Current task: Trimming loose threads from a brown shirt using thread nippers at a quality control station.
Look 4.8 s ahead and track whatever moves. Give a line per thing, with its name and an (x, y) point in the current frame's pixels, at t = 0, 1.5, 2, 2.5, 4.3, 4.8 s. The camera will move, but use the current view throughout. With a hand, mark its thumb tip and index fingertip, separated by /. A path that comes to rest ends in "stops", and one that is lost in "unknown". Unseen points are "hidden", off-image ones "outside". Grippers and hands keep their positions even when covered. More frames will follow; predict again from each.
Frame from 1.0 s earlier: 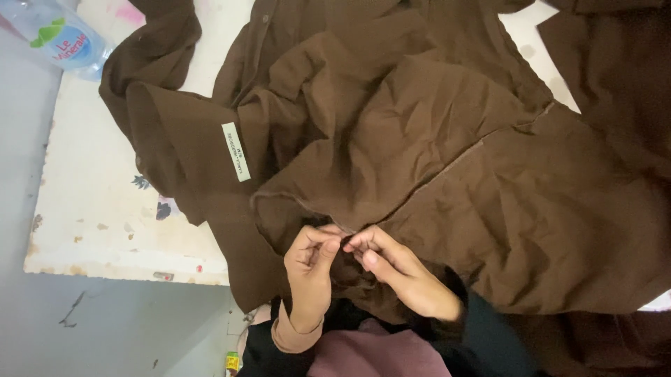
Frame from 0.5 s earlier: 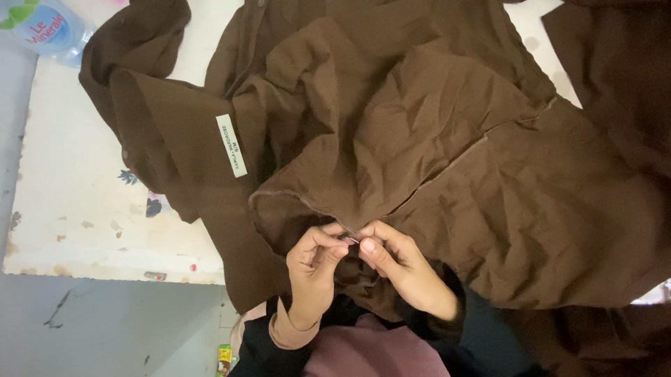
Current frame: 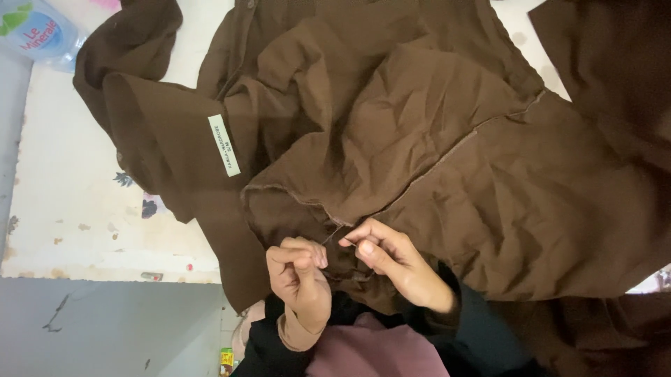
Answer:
brown shirt with white neck label: (367, 141) (377, 148) (350, 149) (352, 148) (436, 197) outside
thread nippers: (355, 247) (454, 236) (552, 125) (546, 124) outside outside
left hand: (301, 257)/(306, 265) (316, 216)/(295, 207) (278, 188)/(258, 212) (226, 209)/(180, 222) (241, 216)/(246, 217) unknown
right hand: (364, 244)/(343, 247) (419, 243)/(418, 200) (528, 118)/(539, 108) (525, 110)/(519, 114) outside outside

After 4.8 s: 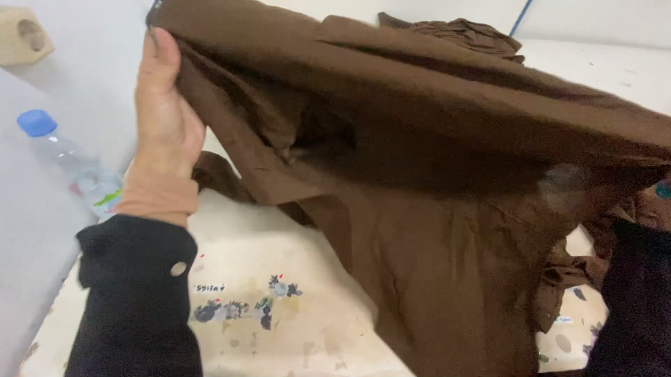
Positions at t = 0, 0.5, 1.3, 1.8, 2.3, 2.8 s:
brown shirt with white neck label: (419, 157) (410, 233) (386, 248) (387, 256) (363, 250) (360, 247)
thread nippers: (664, 188) (575, 231) (471, 282) (376, 273) (355, 260) (341, 264)
left hand: (160, 32)/(175, 6) (227, 255)/(216, 239) (293, 287)/(280, 252) (342, 264)/(346, 230) (286, 212)/(267, 186) (251, 187)/(263, 192)
right hand: (666, 180)/outside (545, 277)/(544, 241) (472, 280)/(455, 253) (369, 273)/(352, 250) (342, 260)/(336, 250) (328, 264)/(326, 267)

